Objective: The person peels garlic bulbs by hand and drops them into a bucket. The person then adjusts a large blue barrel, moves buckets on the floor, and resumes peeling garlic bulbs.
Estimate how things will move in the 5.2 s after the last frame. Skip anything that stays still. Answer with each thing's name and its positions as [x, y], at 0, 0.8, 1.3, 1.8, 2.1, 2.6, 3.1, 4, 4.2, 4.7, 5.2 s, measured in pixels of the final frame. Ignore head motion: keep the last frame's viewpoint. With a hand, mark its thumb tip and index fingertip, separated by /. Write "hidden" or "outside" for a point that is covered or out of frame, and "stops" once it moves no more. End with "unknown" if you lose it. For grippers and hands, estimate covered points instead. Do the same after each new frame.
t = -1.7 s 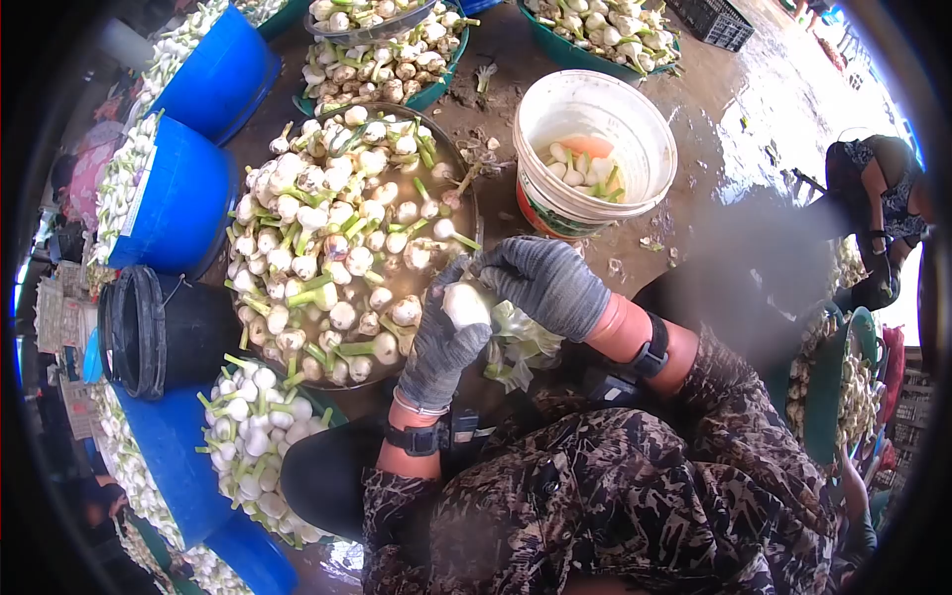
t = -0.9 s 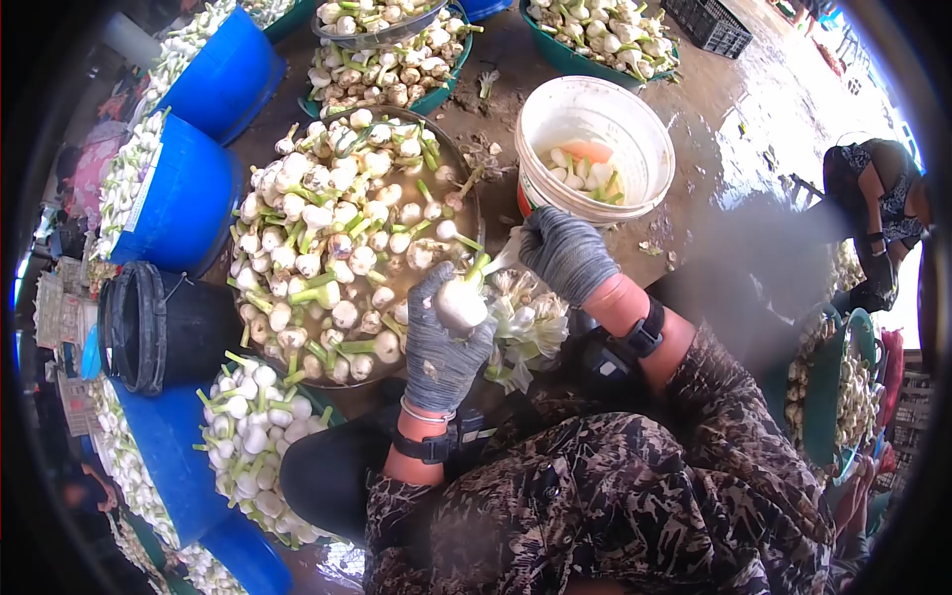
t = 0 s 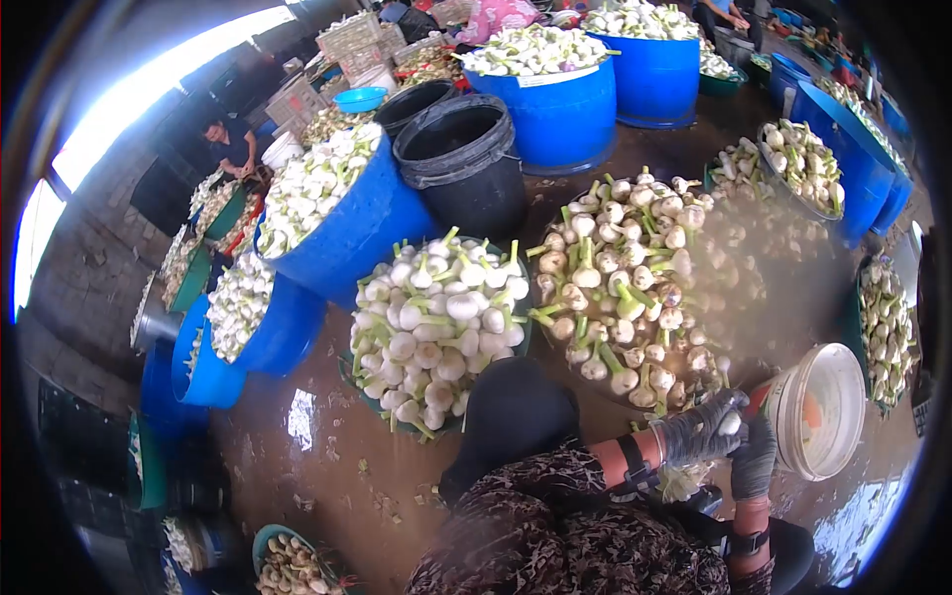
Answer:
large garlic bulb with thick green stalk: [729, 424] [732, 408] [731, 372] [791, 351] [865, 354] hidden hidden hidden hidden hidden hidden
left hand: [734, 447]/[750, 405] [724, 432]/[741, 381] [733, 373]/[731, 360] [786, 341]/[786, 341] [868, 342]/[856, 341] [846, 352]/[828, 359] [852, 371]/[847, 389] unknown
right hand: [740, 421]/[737, 422] [752, 410]/[747, 405] [742, 387]/[739, 387] [769, 405]/[758, 413] [837, 472]/[833, 474] unknown

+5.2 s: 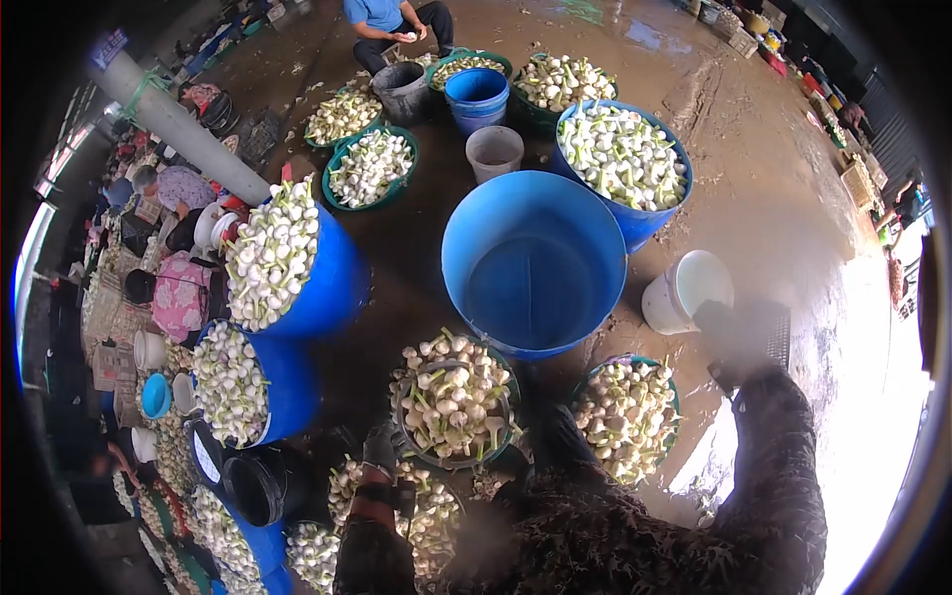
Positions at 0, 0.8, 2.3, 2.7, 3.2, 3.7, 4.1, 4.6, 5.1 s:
empty large blue barrel: [533, 265] [531, 278] [524, 265] [528, 263] [519, 265] [518, 261] [517, 260] [512, 257] [509, 247]
translucent white bucket with red lettering: [494, 152] [494, 152] [494, 152] [494, 152] [494, 152] [490, 156] [487, 187] [484, 188] [450, 189]
left hand: [388, 422]/[390, 419] [446, 271]/[445, 275] [448, 275]/[444, 272] [447, 281]/[439, 269] [451, 282]/[442, 266] [448, 269]/[442, 269] [447, 271]/[441, 272] [446, 279]/[439, 267] [452, 279]/[442, 270]
right hand: [697, 319]/[697, 320] [505, 166]/[510, 162] [507, 169]/[520, 167] [501, 164]/[513, 174] [475, 159]/[484, 163] [484, 179]/[491, 175] [474, 195]/[484, 195] [470, 200]/[462, 199] [449, 183]/[445, 190]

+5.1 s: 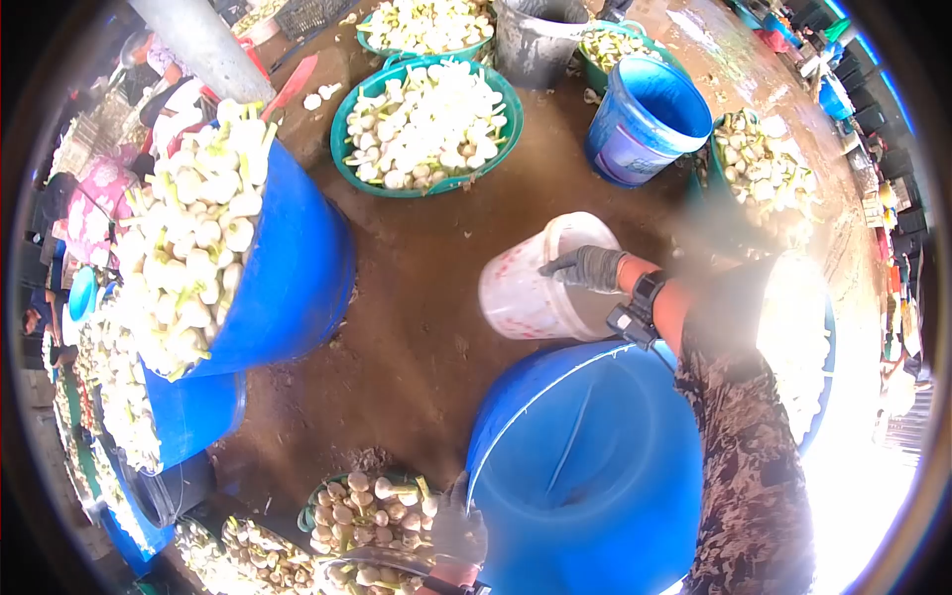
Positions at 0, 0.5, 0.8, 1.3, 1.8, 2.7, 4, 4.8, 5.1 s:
empty large blue barrel: [589, 464] [586, 527] outside stops
translucent white bucket with red lettering: [550, 278] [332, 408] outside outside hidden outside outside outside outside
left hand: [471, 507]/[462, 475] [478, 502]/[454, 473] [301, 576]/[318, 545] outside unknown
right hand: [557, 273]/[540, 278] [431, 505]/[427, 436] unknown

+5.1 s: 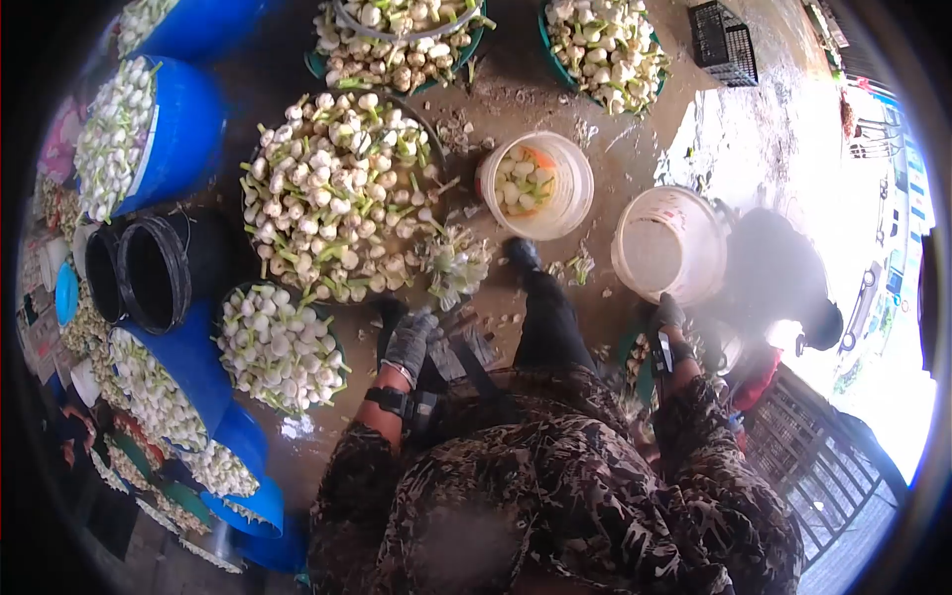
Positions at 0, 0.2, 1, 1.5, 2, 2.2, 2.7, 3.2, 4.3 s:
translucent white bucket with red lettering: [668, 247] [622, 273] [582, 264] [577, 248] stops
small garlic bulb with thin green stalk: hidden [424, 215] [424, 215] [428, 215] [432, 215] [498, 244] [571, 279] [587, 289] hidden
left hand: [427, 314]/[428, 306] [436, 339]/[439, 337] [485, 343]/[486, 340] [454, 233]/[455, 219] [417, 212]/[416, 205] [480, 241]/[480, 232] [557, 267]/[560, 261] [513, 279]/[514, 266] [421, 266]/[414, 245]
right hand: [663, 291]/[653, 291] [630, 310]/[621, 308] [571, 285]/[571, 284] [587, 282]/[575, 285] [604, 294]/[600, 296] [596, 279]/[581, 278] [579, 293]/[590, 265] [585, 293]/[594, 272] [431, 266]/[430, 247]

